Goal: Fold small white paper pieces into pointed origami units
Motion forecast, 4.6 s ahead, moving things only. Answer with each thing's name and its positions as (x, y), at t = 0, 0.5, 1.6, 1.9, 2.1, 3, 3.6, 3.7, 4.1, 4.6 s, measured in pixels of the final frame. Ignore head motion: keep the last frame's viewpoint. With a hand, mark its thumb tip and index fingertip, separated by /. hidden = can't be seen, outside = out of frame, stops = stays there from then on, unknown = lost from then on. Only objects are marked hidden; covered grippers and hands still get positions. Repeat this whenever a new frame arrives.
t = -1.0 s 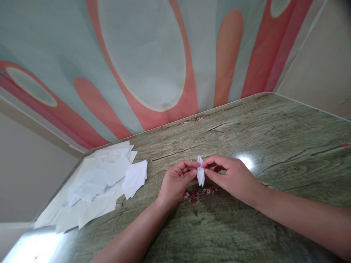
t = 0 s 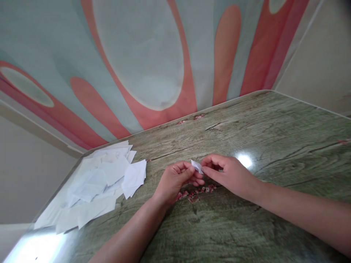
small folded white origami paper: (197, 167) (199, 167) (202, 174) (202, 174) (202, 174) (201, 171) (197, 168) stops
left hand: (196, 167)/(198, 173) (199, 168)/(197, 173) (196, 175)/(198, 174) (197, 175)/(199, 173) (196, 177)/(199, 174) (193, 176)/(201, 174) (196, 169)/(195, 172) stops

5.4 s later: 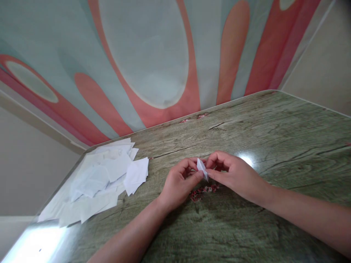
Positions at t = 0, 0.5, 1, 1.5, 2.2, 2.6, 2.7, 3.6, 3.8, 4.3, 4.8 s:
left hand: (204, 173)/(200, 174) (202, 169)/(197, 172) (201, 171)/(198, 174) (206, 176)/(200, 173) (204, 174)/(198, 173) (202, 172)/(203, 172) (202, 172)/(202, 166) (202, 170)/(195, 155) (200, 168)/(195, 161) (203, 171)/(200, 169) (202, 172)/(197, 160)
right hand: (205, 172)/(208, 172) (207, 170)/(205, 171) (205, 170)/(204, 172) (206, 172)/(207, 175) (205, 176)/(210, 178) (205, 169)/(206, 171) (205, 171)/(204, 169) (207, 169)/(205, 162) (205, 172)/(201, 167) (206, 171)/(208, 173) (205, 170)/(206, 166)

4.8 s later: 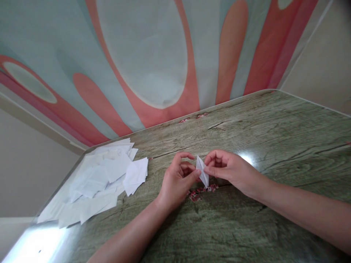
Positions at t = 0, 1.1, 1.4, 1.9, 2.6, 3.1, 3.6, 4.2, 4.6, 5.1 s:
small folded white origami paper: (203, 172) (202, 168) (202, 169) (198, 162) (201, 167) (200, 167) (201, 167) (199, 164) (195, 161) (198, 164)
left hand: (201, 172)/(196, 160) (204, 171)/(199, 168) (203, 171)/(199, 172) (197, 165)/(194, 165) (201, 171)/(201, 171) (200, 172)/(200, 172) (202, 173)/(200, 171) (201, 171)/(194, 164) (196, 169)/(193, 166) (194, 171)/(197, 168)
right hand: (204, 170)/(205, 166) (205, 166)/(202, 167) (205, 167)/(204, 171) (203, 172)/(202, 163) (205, 170)/(204, 172) (205, 170)/(203, 171) (205, 171)/(203, 170) (205, 169)/(203, 169) (208, 163)/(205, 163) (205, 165)/(203, 170)

